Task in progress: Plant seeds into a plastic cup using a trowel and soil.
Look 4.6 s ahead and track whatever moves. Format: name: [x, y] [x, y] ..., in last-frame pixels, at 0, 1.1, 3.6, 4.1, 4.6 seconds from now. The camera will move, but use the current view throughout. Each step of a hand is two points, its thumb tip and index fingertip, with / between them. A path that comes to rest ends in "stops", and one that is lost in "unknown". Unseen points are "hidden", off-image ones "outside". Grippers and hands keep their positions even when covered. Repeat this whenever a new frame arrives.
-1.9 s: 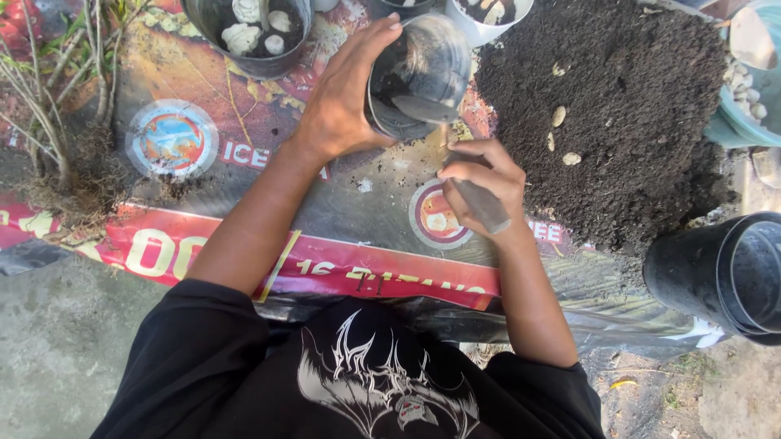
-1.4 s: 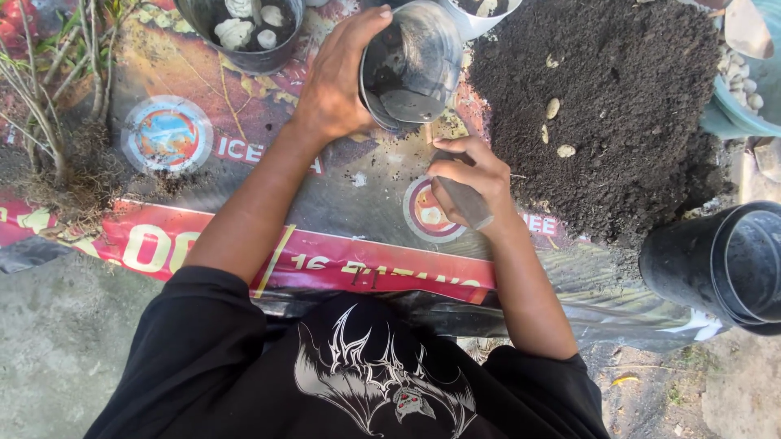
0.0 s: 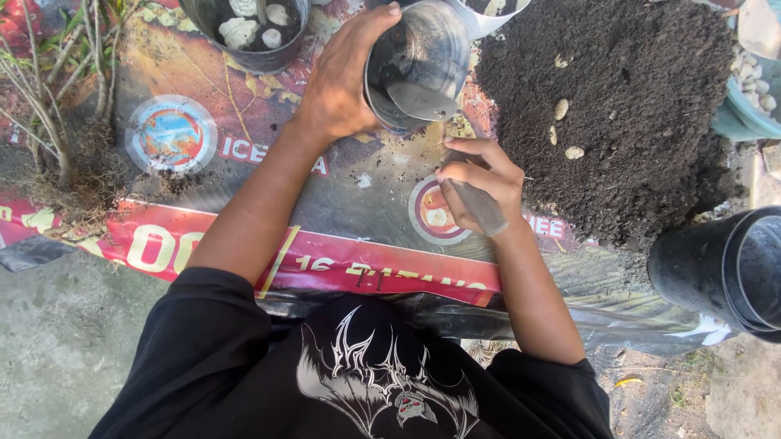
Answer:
metal trowel with wooden handle: [445, 144] [451, 134] [759, 207] [767, 216] [659, 193]
right hand: [444, 174]/[440, 171] [452, 169]/[447, 168] [712, 206]/[716, 216] [722, 244]/[740, 235] [659, 238]/[671, 217]

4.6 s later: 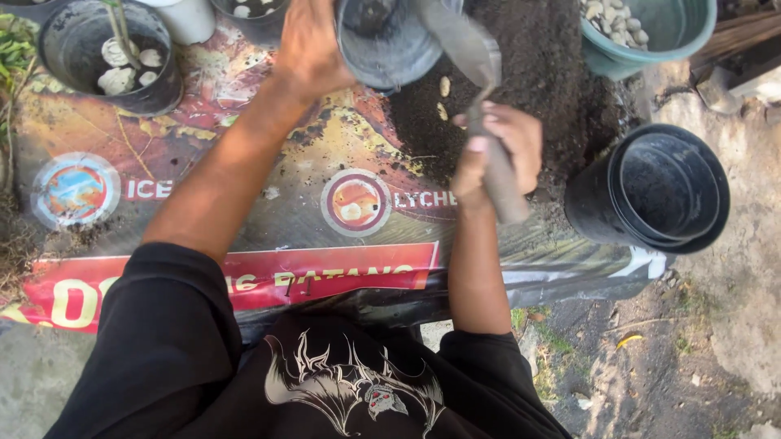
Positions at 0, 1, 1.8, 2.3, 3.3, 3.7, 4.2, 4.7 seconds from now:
grey plastic pot: hidden [358, 67] [362, 68] [361, 60] [364, 53] [366, 51] [364, 29] [354, 21]
metal trowel with wooden handle: [481, 102] [399, 104] [407, 99] [414, 95] [407, 85] [430, 84] [440, 86] [452, 97]
right hand: [493, 141]/[503, 121] [398, 127]/[399, 121] [412, 117]/[413, 112] [434, 109]/[429, 105] [418, 103]/[420, 98] [451, 100]/[446, 94] [464, 100]/[459, 96] [471, 102]/[463, 101]

